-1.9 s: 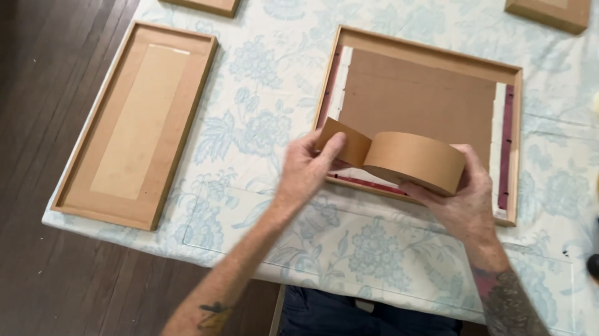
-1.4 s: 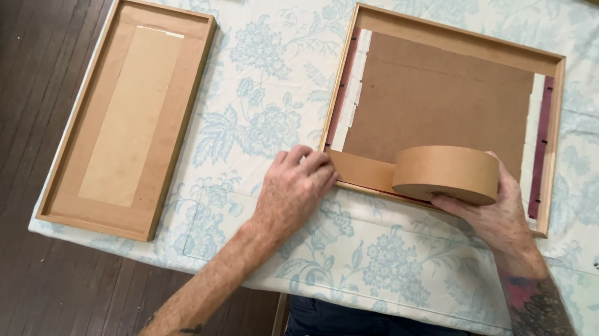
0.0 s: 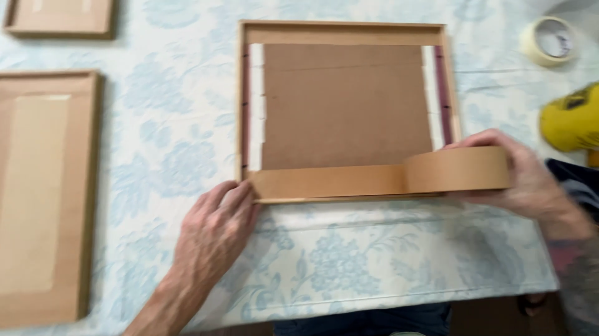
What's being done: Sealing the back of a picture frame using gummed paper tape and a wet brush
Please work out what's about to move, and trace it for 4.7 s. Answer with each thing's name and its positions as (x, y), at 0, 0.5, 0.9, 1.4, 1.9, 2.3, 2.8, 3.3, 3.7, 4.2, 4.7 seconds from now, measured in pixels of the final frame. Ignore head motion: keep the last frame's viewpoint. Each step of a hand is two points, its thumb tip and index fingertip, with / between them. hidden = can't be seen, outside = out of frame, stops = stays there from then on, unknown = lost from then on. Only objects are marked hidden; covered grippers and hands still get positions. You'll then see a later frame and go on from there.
roll of brown gummed paper tape: (457, 170) (535, 171) (547, 170) (571, 170) (571, 170) (571, 170) (571, 170) (571, 170) (571, 170) (571, 170) (542, 171)
left hand: (258, 203)/(253, 196) (258, 204)/(252, 191) (253, 199)/(250, 200) (246, 196)/(238, 192) (245, 187)/(241, 191) (248, 191)/(244, 188) (248, 189)/(243, 191) (248, 190)/(241, 193) (248, 192)/(244, 190) (248, 192)/(245, 188) (329, 173)/(336, 165)
right hand: (454, 200)/(460, 151) (546, 197)/(548, 148) unknown

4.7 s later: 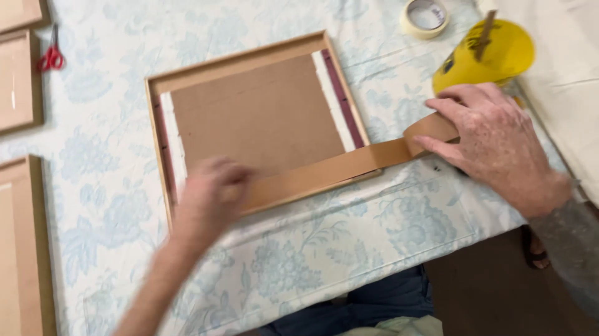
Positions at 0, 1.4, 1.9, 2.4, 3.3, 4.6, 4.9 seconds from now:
roll of brown gummed paper tape: (432, 133) (451, 122) stops
strip of brown gummed paper tape: hidden (480, 261) (447, 246) (440, 236) (433, 242) (446, 255) (448, 257)
left hand: (248, 185)/(254, 176) (486, 215)/(455, 158) (473, 159)/(466, 143) (464, 154)/(458, 150) (456, 157)/(453, 153) (480, 170)/(487, 157) (463, 171)/(462, 167)
right hand: (418, 143)/(430, 103) (500, 213)/(500, 176) (470, 154)/(470, 141) (473, 147)/(465, 143) (480, 157)/(473, 147) (467, 168)/(472, 161) (467, 173)/(471, 165)

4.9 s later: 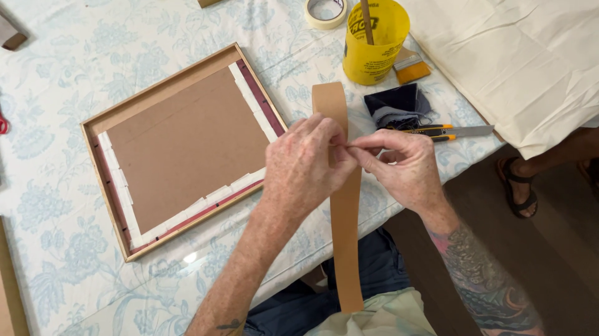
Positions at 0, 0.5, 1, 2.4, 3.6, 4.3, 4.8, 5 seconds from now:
strip of brown gummed paper tape: (345, 229) (345, 230) (336, 233) (349, 222) (350, 220) (346, 242) (337, 217) (327, 175)
black and orange utility knife: (440, 133) (440, 133) (440, 133) (519, 139) (435, 119) (434, 121) (518, 99) (449, 130)
left hand: (342, 150)/(336, 147) (320, 149)/(318, 145) (331, 161)/(332, 156) (318, 147)/(326, 158) (358, 159)/(351, 145) (354, 168)/(347, 164) (337, 147)/(343, 133) (331, 91)/(331, 76)
right hand: (351, 150)/(353, 143) (356, 155)/(358, 148) (378, 156)/(369, 142) (469, 147)/(486, 132) (414, 118)/(408, 120) (417, 120)/(407, 125) (511, 99)/(484, 99) (449, 143)/(439, 115)

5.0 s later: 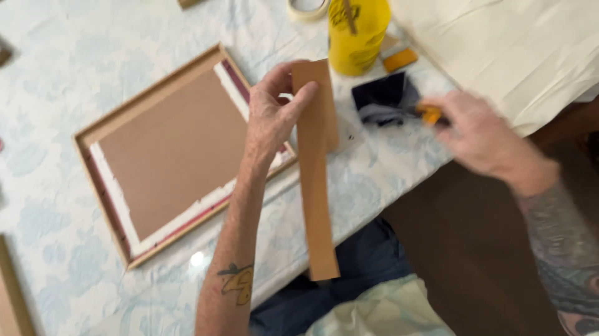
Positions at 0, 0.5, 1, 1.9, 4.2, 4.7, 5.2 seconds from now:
roll of brown gummed paper tape: (327, 117) (327, 117) (287, 98) (295, 91) stops
strip of brown gummed paper tape: (314, 171) (325, 156) (265, 206) (224, 283) (235, 279) (241, 259) (224, 275)
black and orange utility knife: (434, 115) (395, 134) stops
black foam brush with wooden handle: (350, 19) (350, 19) (350, 19) (350, 19) hidden hidden (358, 147)
left hand: (311, 86)/(310, 71) (302, 69)/(293, 52) (186, 170)/(171, 160) (223, 279)/(200, 265) (260, 273)/(246, 242) (331, 237)/(305, 208) (242, 281)/(207, 263)
right hand: (435, 128)/(423, 100) (393, 119)/(388, 100) (308, 89)/(292, 62) (406, 92)/(407, 83) unknown

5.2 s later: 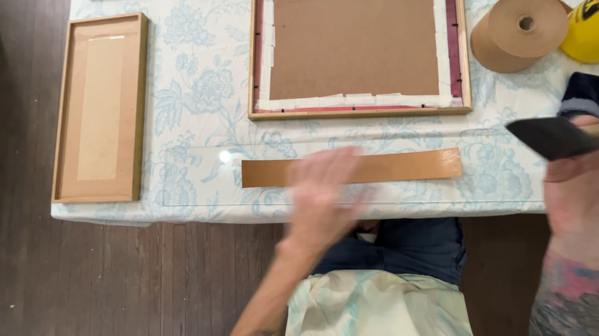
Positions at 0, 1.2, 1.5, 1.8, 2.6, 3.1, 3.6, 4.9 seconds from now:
black foam brush with wooden handle: (566, 136) (343, 166) (434, 168) (551, 172) (517, 181) (538, 169) (306, 164) (366, 67)
left hand: (377, 187)/(361, 150) (265, 171)/(262, 165) (267, 173)/(263, 167) (266, 174)/(262, 173) (264, 175)/(261, 172) (265, 175)/(263, 173) (419, 213)/(391, 188) (387, 191)/(390, 165)
right hand: outside/(596, 125) (337, 165)/(336, 160) (440, 165)/(440, 162) (561, 169)/(561, 166) (520, 182)/(524, 177) (544, 165)/(545, 160) (296, 171)/(304, 162) (324, 106)/(313, 79)

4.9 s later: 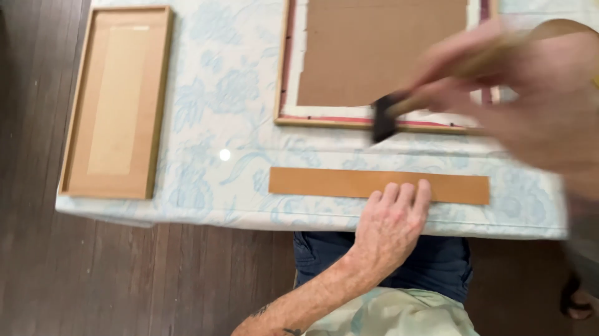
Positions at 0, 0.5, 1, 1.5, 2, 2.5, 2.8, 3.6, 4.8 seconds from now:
strip of brown gummed paper tape: (378, 184) (384, 188) (403, 183) (415, 180) (433, 171) (445, 129) (411, 118) (387, 117) (386, 120)
black foam brush with wooden handle: (440, 87) (597, 47) outside hidden hidden hidden hidden hidden hidden
left hand: (417, 208)/(424, 182) (422, 187)/(436, 176) (436, 187)/(448, 170) (442, 188)/(442, 165) (369, 189)/(351, 166) (298, 161)/(297, 137) (302, 110)/(299, 86) stops

